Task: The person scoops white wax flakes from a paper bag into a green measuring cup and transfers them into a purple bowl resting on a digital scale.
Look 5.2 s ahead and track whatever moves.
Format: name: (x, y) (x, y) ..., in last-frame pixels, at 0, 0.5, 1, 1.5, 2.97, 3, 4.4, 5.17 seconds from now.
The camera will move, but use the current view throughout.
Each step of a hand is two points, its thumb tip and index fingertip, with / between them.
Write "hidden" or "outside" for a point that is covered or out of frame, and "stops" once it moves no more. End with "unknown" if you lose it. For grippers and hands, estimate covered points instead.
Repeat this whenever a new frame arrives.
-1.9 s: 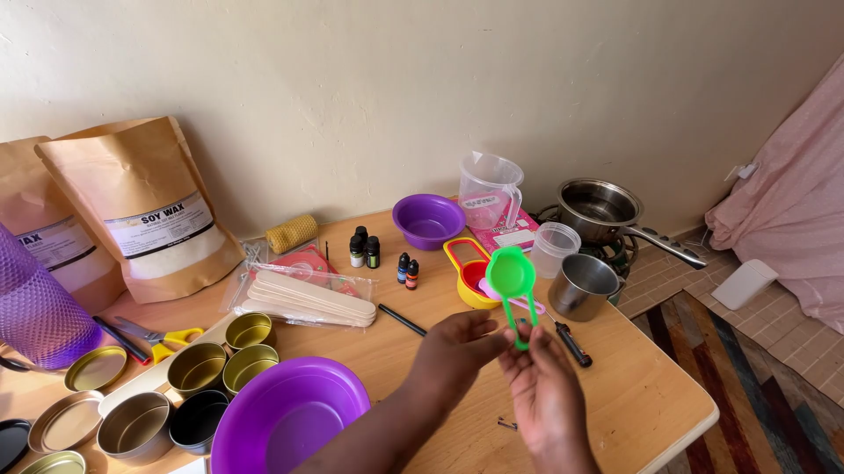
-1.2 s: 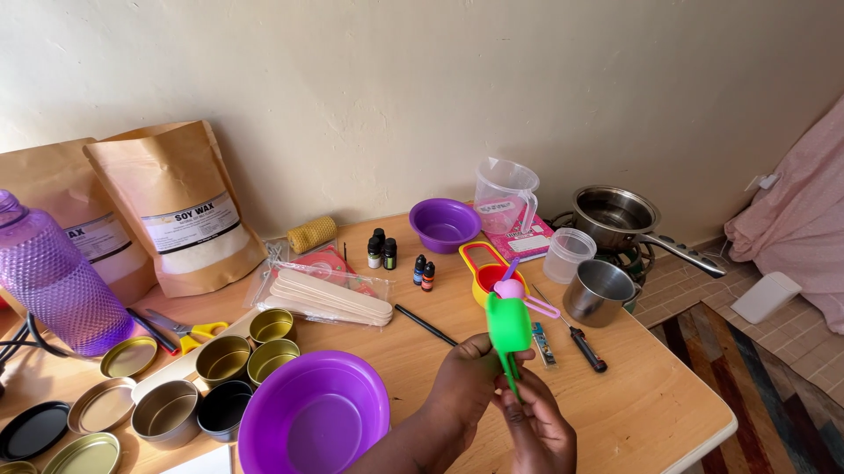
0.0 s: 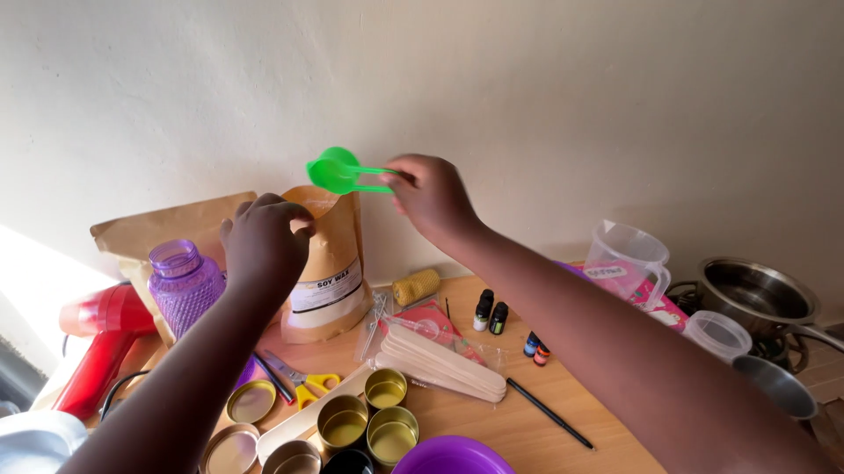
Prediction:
green measuring cup: (342, 172) (323, 233) hidden hidden (332, 218) (333, 218) (346, 253) (337, 272)
open brown paper soy wax bag: (323, 263) (331, 273) (324, 271) (325, 271) (328, 262) (328, 262) (330, 270) (341, 289)
left hand: (300, 230)/(311, 225) (342, 272)/(264, 230) (358, 291)/(285, 260) (359, 289)/(292, 258) (359, 288)/(298, 267) (359, 288)/(298, 268) (366, 296)/(296, 273) (352, 319)/(332, 287)
right hand: (387, 176)/(380, 188) (342, 219)/(334, 220) (320, 238)/(310, 242) (329, 225)/(315, 227) (370, 197)/(369, 208) (372, 198)/(371, 209) (346, 238)/(339, 250) (355, 257)/(352, 273)

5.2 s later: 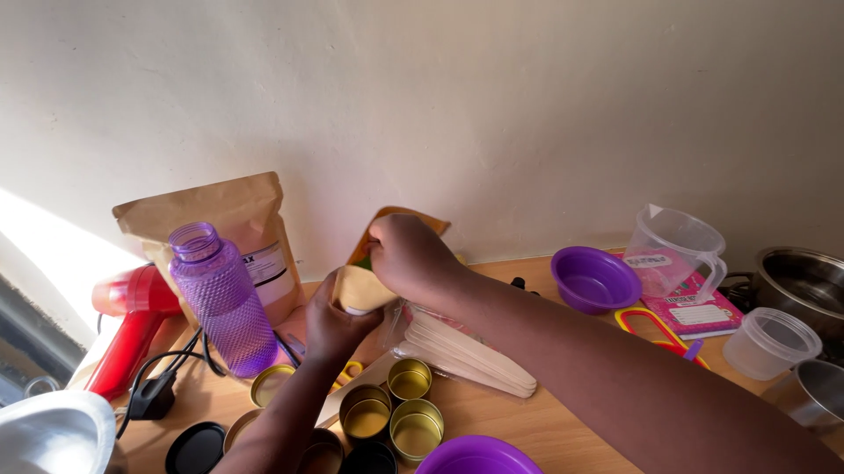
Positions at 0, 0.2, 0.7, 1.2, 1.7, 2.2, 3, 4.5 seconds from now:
green measuring cup: (365, 262) (365, 250) (365, 212) outside outside outside outside outside
open brown paper soy wax bag: (369, 279) (365, 262) (359, 245) outside outside outside outside outside
left hand: (380, 310)/(359, 275) (384, 294)/(360, 273) (377, 298)/(347, 279) outside outside outside outside outside
right hand: (385, 246)/(382, 262) (384, 230)/(377, 247) (380, 195)/(364, 217) outside outside outside outside outside

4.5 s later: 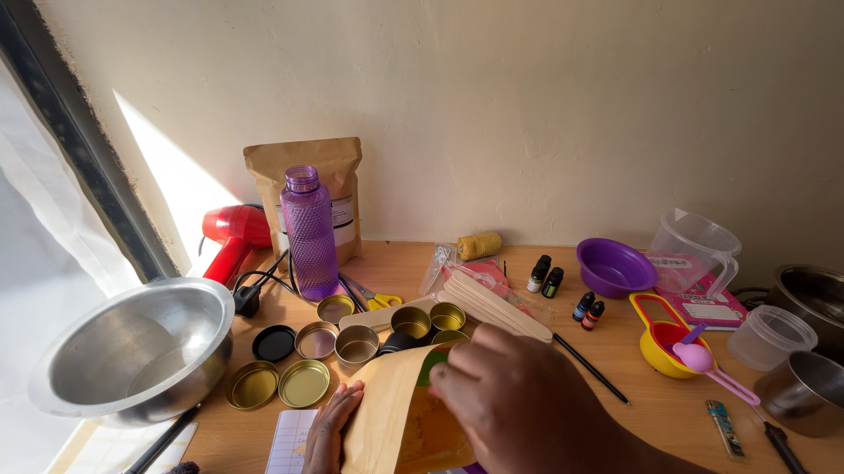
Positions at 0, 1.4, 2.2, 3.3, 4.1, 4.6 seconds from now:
green measuring cup: (433, 367) (443, 412) (443, 367) (447, 371) (446, 345) (501, 319)
open brown paper soy wax bag: (396, 415) (401, 410) (403, 386) (402, 385) (399, 373) (362, 344)
left hand: (352, 436)/(361, 397) (365, 423)/(370, 380) (403, 411)/(355, 369) (392, 407)/(356, 365) (403, 403)/(350, 360) (373, 386)/(325, 340)
right hand: (454, 391)/(457, 396) (436, 385)/(436, 390) (524, 354)/(515, 359) (525, 368)/(520, 370) (534, 339)/(523, 342) (599, 321)/(593, 324)

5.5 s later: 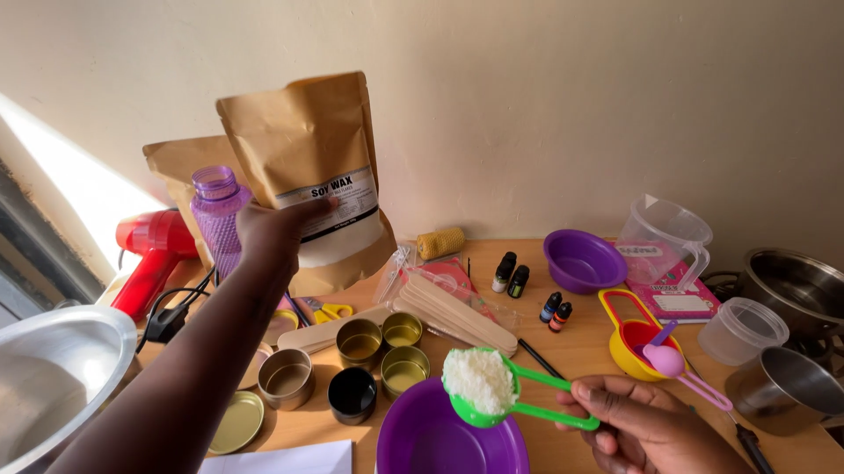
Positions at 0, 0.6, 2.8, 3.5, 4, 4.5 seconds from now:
green measuring cup: (488, 388) (479, 407) hidden (486, 431) (481, 403) (494, 403)
open brown paper soy wax bag: (314, 184) (323, 203) (349, 195) (357, 194) stops
left hand: (339, 202)/(305, 192) (344, 214)/(314, 212) (348, 212)/(315, 237) (321, 236)/(313, 257) (386, 388)/(385, 369) (378, 391)/(383, 409)
right hand: (586, 393)/(574, 390) (574, 413)/(554, 408) unknown

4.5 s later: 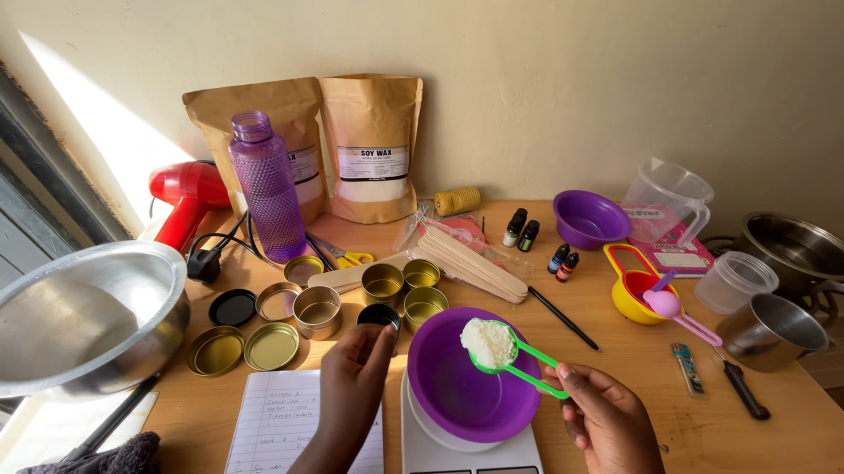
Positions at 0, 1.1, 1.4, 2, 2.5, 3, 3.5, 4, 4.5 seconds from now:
left hand: (392, 331)/(396, 348) (413, 341)/(403, 372) stops
right hand: (565, 373)/(553, 370) (551, 371)/(541, 372) (551, 371)/(543, 369) (550, 373)/(548, 361) (549, 369)/(546, 359) (548, 367)/(543, 360) stops

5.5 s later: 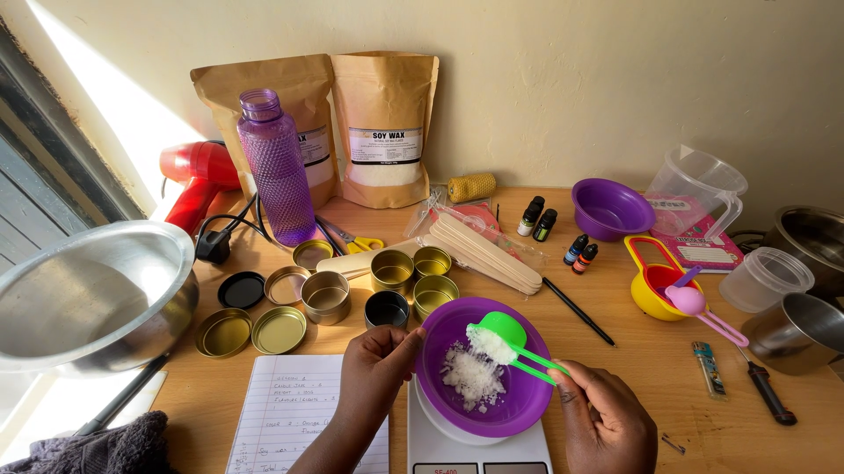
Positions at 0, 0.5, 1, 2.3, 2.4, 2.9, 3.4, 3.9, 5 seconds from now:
right hand: (560, 373)/(554, 360) (557, 374)/(552, 361) (558, 375)/(553, 362) (571, 387)/(549, 368) (564, 385)/(548, 369) (549, 388)/(543, 371) (544, 396)/(548, 378) (542, 397)/(546, 381) (559, 407)/(567, 385)

